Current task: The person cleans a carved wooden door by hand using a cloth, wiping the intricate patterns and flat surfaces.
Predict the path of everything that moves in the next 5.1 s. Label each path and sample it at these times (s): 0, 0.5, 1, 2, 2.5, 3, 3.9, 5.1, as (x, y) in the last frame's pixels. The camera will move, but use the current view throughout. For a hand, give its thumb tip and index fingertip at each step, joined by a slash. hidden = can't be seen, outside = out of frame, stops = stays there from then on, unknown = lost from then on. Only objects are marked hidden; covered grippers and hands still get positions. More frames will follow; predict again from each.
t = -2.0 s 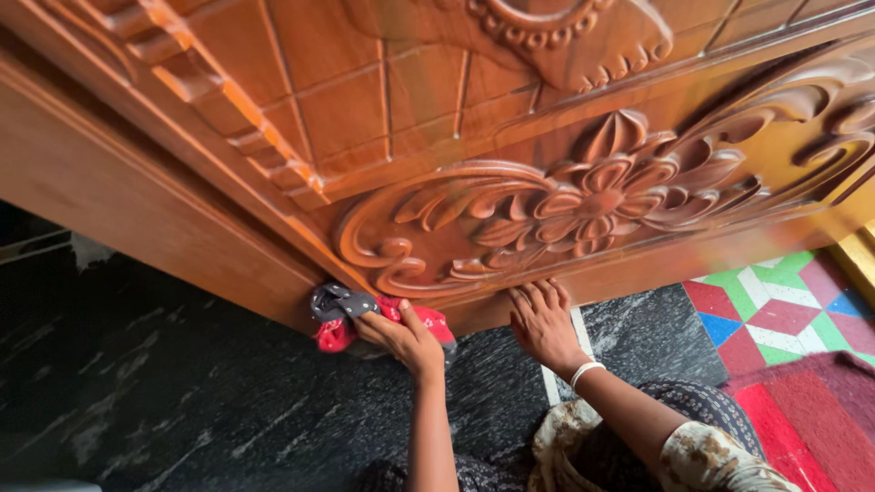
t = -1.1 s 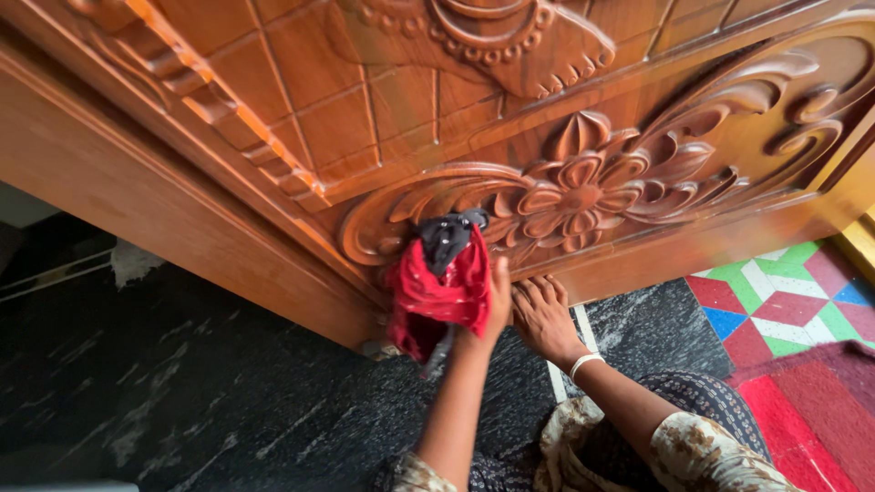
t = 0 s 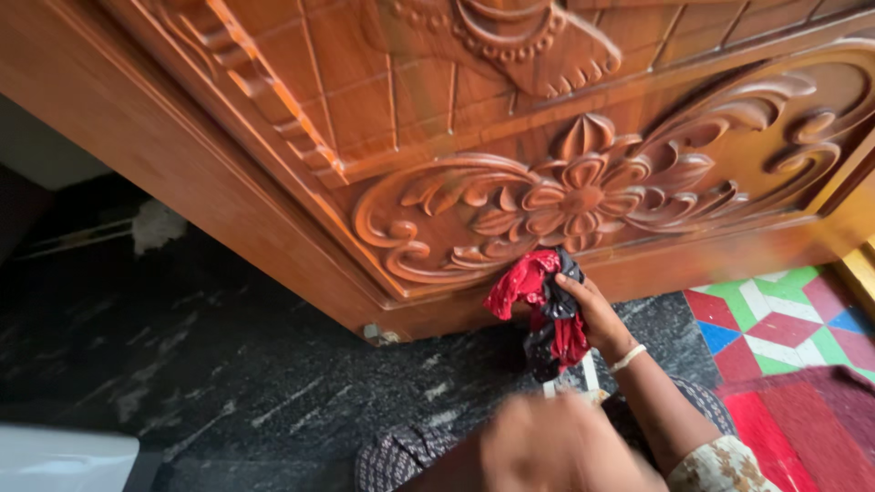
red and black patterned cloth: (544, 303) (542, 192) (594, 185) (542, 203) (440, 217) (693, 186) (564, 138) (621, 160)
left hand: (605, 360)/(600, 286) (460, 270)/(454, 229) (437, 271)/(403, 230) (436, 258)/(395, 232) (435, 257)/(407, 242) (432, 260)/(396, 235) stops
right hand: (561, 278)/(548, 273) (523, 205)/(562, 171) (528, 193)/(527, 154) (484, 214)/(468, 172) (422, 249)/(386, 218) (667, 217)/(678, 173) (518, 183)/(506, 129) (569, 141)/(579, 98)

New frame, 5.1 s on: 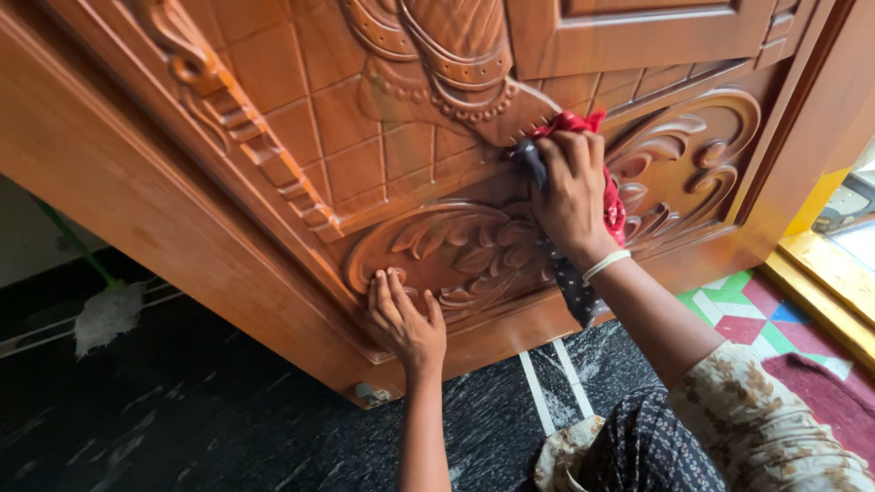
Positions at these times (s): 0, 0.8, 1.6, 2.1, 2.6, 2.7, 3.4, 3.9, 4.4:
red and black patterned cloth: (577, 184) (536, 181) (653, 166) (544, 188) (526, 220) (498, 228) (566, 192) (744, 131) (416, 253)
right hand: (534, 174)/(539, 140) (530, 191)/(506, 156) (595, 149)/(587, 124) (527, 178)/(513, 147) (467, 218)/(447, 191) (420, 241)/(400, 206) (552, 179)/(526, 149) (707, 106)/(697, 88) (374, 245)/(351, 222)

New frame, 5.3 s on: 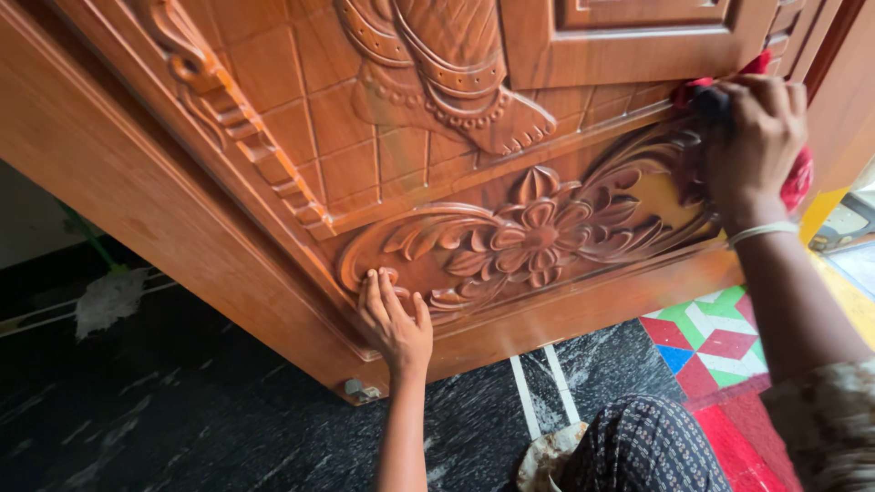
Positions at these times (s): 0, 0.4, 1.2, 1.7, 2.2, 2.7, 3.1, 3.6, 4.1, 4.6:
red and black patterned cloth: (738, 123) (538, 211) (513, 218) (742, 155) (556, 297) (597, 279) (596, 271) (643, 166) (658, 157) (700, 193)
left hand: (416, 292)/(382, 270) (417, 292)/(384, 268) (413, 294)/(383, 270) (411, 296)/(377, 273) (498, 337)/(458, 303) (620, 317)/(585, 270) (564, 257)/(574, 243) (678, 192)/(647, 147) (685, 175)/(684, 134) (716, 211)/(751, 171)
right hand: (728, 117)/(716, 101) (505, 188)/(489, 164) (509, 205)/(481, 172) (719, 133)/(717, 103) (603, 270)/(583, 258) (618, 268)/(591, 248) (631, 278)/(622, 270) (625, 284)/(611, 284) (633, 286)/(617, 280) (639, 286)/(616, 277)

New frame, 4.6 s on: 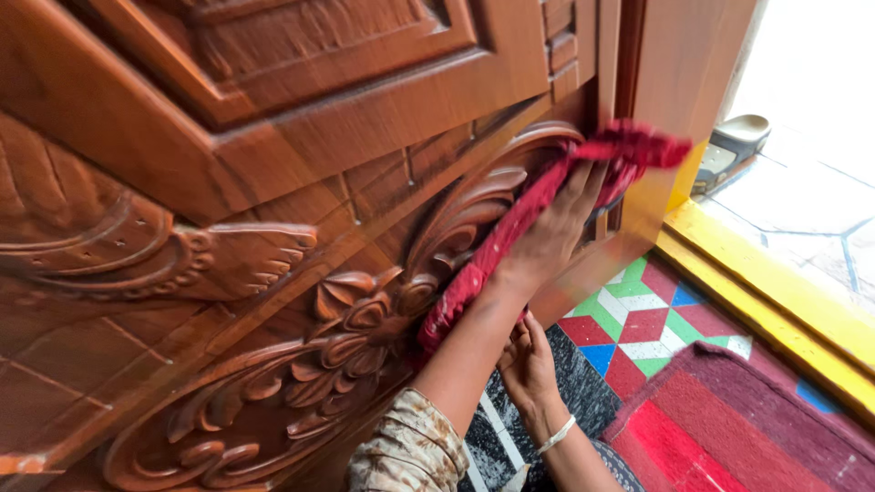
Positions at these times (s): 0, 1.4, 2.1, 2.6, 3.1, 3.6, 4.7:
red and black patterned cloth: (554, 205) (557, 220) (513, 339) (617, 291) (583, 315) (477, 370) (354, 470)
left hand: (576, 219)/(595, 169) (546, 259)/(569, 227) (520, 389)/(525, 357) (435, 424)/(413, 386) (420, 428)/(395, 394) outside/(272, 484) outside
right hand: (528, 316)/(504, 310) (545, 314)/(513, 306) (535, 313)/(536, 295) (565, 275)/(579, 251) (507, 314)/(536, 290) (437, 384)/(439, 363) (357, 465)/(339, 457)

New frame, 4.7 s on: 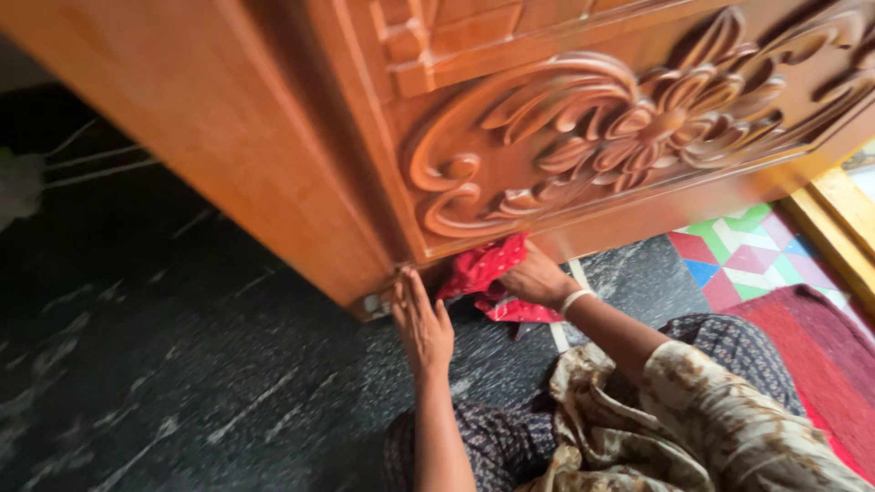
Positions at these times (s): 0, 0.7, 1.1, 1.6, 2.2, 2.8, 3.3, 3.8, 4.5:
red and black patterned cloth: (495, 277) (576, 258) (606, 276) (601, 271) (544, 271) (456, 237) (477, 245) (518, 244) (482, 248)
left hand: (438, 298)/(409, 271) (522, 306)/(495, 271) (573, 325)/(536, 293) (537, 300)/(528, 296) (446, 288)/(466, 265) (475, 247)/(459, 219) (537, 245)/(516, 230) (588, 229)/(567, 205) (537, 247)/(522, 229)
right hand: (499, 274)/(484, 263) (579, 254)/(581, 238) (636, 239)/(600, 238) (640, 243)/(602, 240) (613, 238)/(596, 241) (582, 268)/(585, 234) (568, 269)/(582, 224) stops

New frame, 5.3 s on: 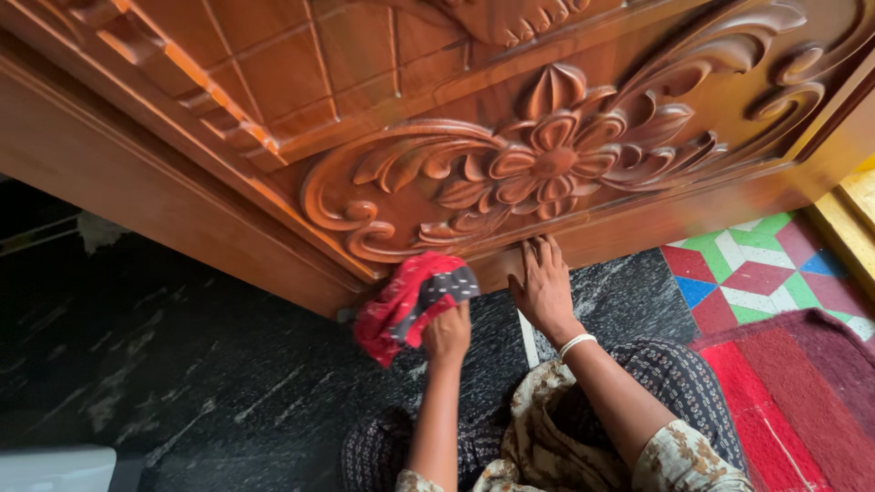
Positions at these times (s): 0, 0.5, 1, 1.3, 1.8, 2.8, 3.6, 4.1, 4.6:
red and black patterned cloth: (413, 301) (498, 273) (583, 239) (592, 243) (660, 226) (747, 204) (503, 300) (388, 305) (387, 291)
left hand: (463, 292)/(448, 277) (544, 274)/(539, 251) (626, 258)/(633, 232) (620, 277)/(631, 253) (548, 272)/(543, 233) (551, 262)/(547, 232) (511, 307)/(462, 283) (365, 298)/(352, 295) (405, 275)/(365, 273)
right hand: (511, 279)/(525, 237) (542, 268)/(544, 243) (644, 215)/(644, 206) (644, 218)/(657, 205) (625, 220)/(672, 200) (739, 185)/(783, 170) (513, 269)/(500, 256) (530, 252)/(545, 218) (535, 264)/(549, 218)

